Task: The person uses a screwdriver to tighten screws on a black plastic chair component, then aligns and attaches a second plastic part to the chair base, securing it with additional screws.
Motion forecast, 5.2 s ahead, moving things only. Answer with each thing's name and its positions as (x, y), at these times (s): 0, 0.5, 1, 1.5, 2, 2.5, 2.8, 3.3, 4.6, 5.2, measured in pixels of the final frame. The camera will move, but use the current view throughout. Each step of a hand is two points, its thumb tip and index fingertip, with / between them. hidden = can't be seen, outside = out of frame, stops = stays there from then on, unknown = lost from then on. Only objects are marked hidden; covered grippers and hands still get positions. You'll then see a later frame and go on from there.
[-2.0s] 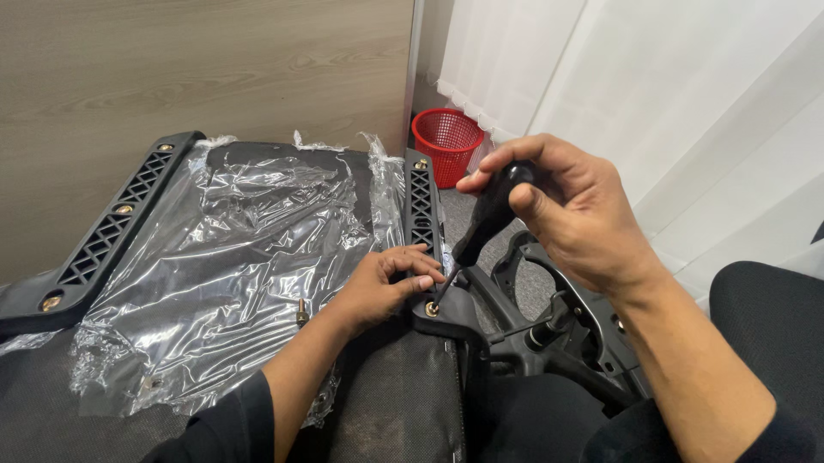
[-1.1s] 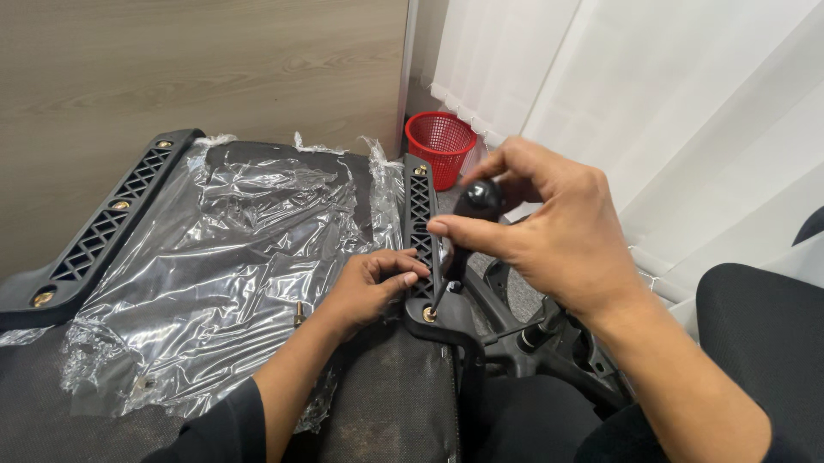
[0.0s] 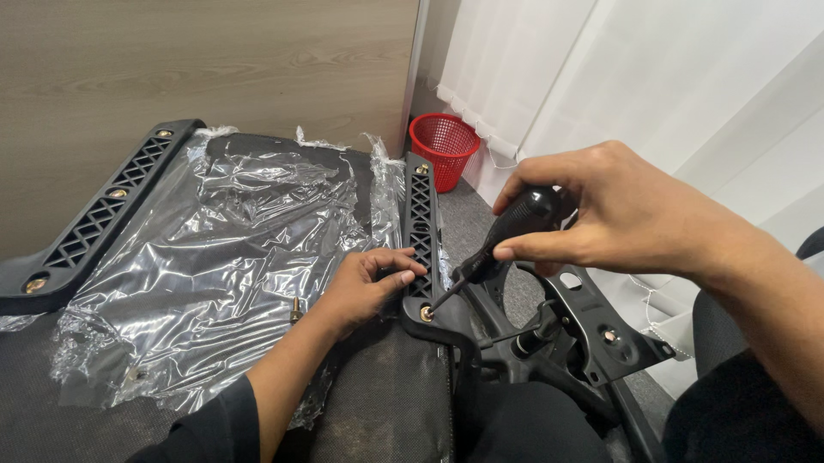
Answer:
black-handled screwdriver: (502, 240) (500, 262) (493, 270) (513, 278) (525, 295) (506, 255) (495, 277) (508, 282) (490, 259) (490, 272)
right hand: (501, 253)/(507, 226) (518, 274)/(513, 239) (492, 291)/(511, 272) (553, 292)/(517, 286) (516, 288)/(529, 307) (549, 283)/(500, 244) (526, 287)/(530, 273) (545, 314)/(507, 301) (496, 278)/(501, 235) (515, 263)/(527, 262)

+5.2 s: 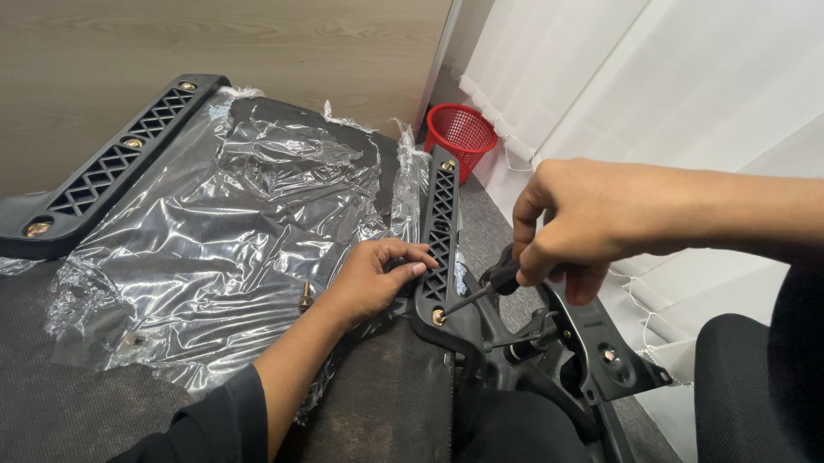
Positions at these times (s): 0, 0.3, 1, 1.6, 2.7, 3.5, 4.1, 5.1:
black-handled screwdriver: (510, 277) (521, 269) (520, 258) (531, 265) (518, 253) (519, 254) (533, 262) (523, 271)
right hand: (538, 271)/(549, 272) (544, 312)/(526, 253) (528, 270)/(535, 218) (505, 264)/(544, 281) (510, 279)/(500, 236) (540, 256)/(569, 240) (550, 302)/(522, 256) (539, 290)/(548, 269)

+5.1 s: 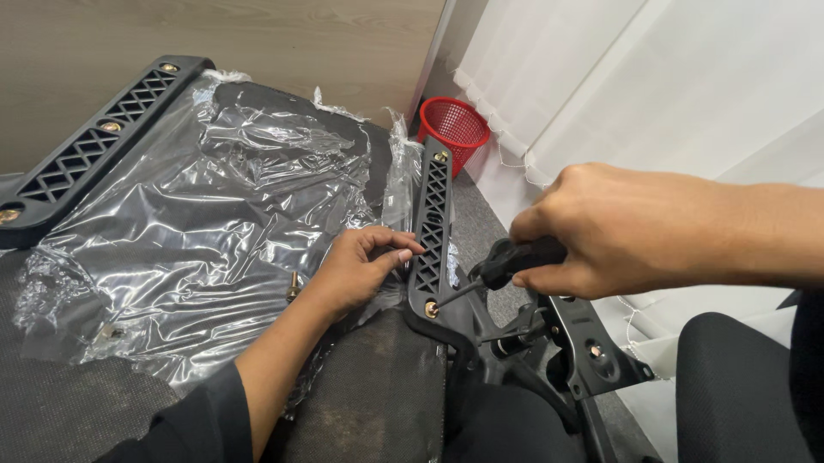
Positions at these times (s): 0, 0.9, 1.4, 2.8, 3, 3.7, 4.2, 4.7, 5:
black-handled screwdriver: (510, 264) (510, 302) (538, 321) (513, 289) (516, 296) (559, 297) (516, 294) (548, 288) (513, 297)
left hand: (407, 256)/(419, 251) (414, 258)/(423, 251) (411, 257)/(421, 252) (414, 268)/(422, 256) (413, 269)/(421, 256) (436, 344)/(424, 277) (443, 346)/(425, 279) stops
right hand: (526, 284)/(535, 263) (576, 321)/(518, 287) (548, 314)/(578, 345) (578, 315)/(528, 291) (550, 318)/(529, 297) (556, 279)/(570, 298) (570, 328)/(532, 294) (545, 280)/(583, 294) (550, 321)/(551, 288)

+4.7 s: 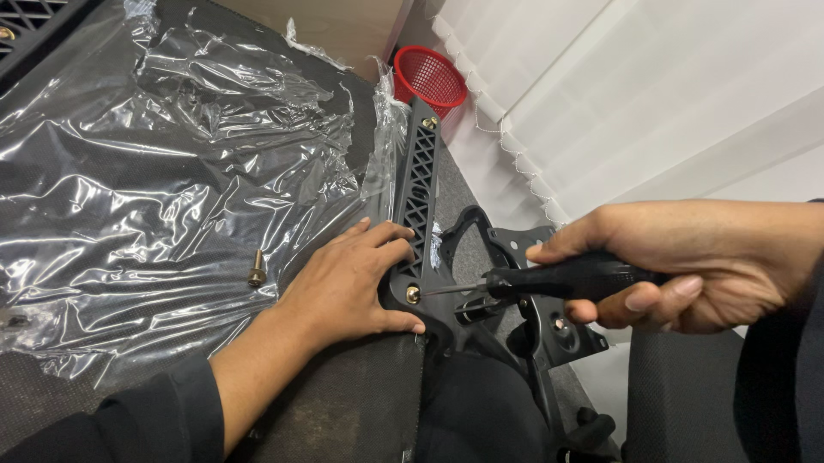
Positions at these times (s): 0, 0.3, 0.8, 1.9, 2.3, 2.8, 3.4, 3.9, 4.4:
black-handled screwdriver: (541, 280) (507, 289) (543, 275) (527, 287) (523, 266) (515, 283) (532, 281) (541, 268) (510, 283)
right hand: (540, 272)/(575, 289) (546, 320)/(549, 283) (538, 257)/(540, 270) (597, 322)/(540, 273) (547, 227)/(616, 270) (569, 323)/(531, 263) (588, 315)/(548, 252) (541, 238)/(577, 278) (564, 322)/(527, 275)

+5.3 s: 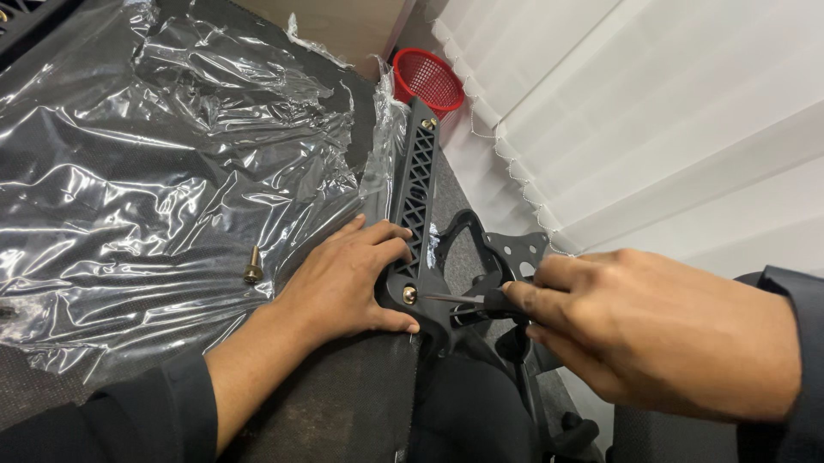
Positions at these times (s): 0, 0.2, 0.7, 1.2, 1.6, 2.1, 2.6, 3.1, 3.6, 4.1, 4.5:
black-handled screwdriver: (502, 304) (508, 300) (523, 294) (531, 280) (530, 288) (536, 307) (551, 313) (543, 348) (553, 315) (490, 310) (518, 312)
brass screw: (409, 295) (408, 296) (406, 297) (408, 297) (411, 297) (412, 299) (411, 303) (416, 303) (418, 300) (430, 295) (435, 293)
right hand: (550, 345)/(525, 304) (531, 299)/(546, 316) (574, 335)/(552, 280) (551, 243)/(560, 278) (548, 268)/(568, 280) (564, 344)/(529, 297) (554, 306)/(577, 302) (573, 388)/(546, 336) (550, 288)/(555, 335) (577, 355)/(518, 310) (529, 331)/(558, 322)

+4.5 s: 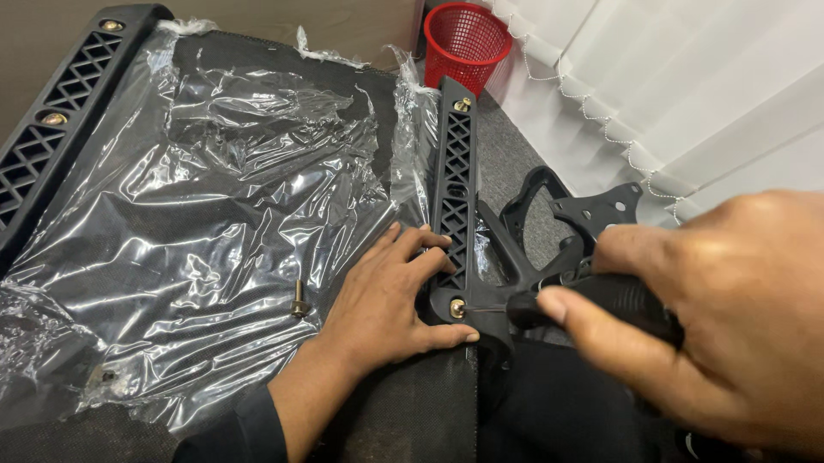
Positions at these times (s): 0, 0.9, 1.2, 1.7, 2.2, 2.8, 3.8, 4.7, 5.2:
black-handled screwdriver: (566, 301) (682, 252) (631, 261) (671, 289) (605, 269) (501, 224) (503, 184) (488, 164) (503, 194)
black chair seat with armrests and plastic wrap: (239, 266) (239, 266) (239, 266) (239, 266) (228, 273) (233, 271) (220, 265) (216, 274) (220, 286)
brass screw: (457, 307) (474, 355) stops
left hand: (471, 341)/(443, 272) (474, 332)/(444, 265) (476, 331)/(444, 262) (460, 318)/(444, 248) (463, 343)/(431, 246) (377, 421)/(333, 347) (415, 430)/(403, 364) outside/(372, 393) outside/(354, 423)
right hand: (580, 323)/(620, 303) (741, 235)/(764, 318) (702, 284)/(711, 293) (745, 255)/(720, 256) (613, 223)/(621, 203) (458, 175)/(484, 185) (465, 131)/(478, 119) (460, 134)/(443, 113) (480, 168)/(462, 139)

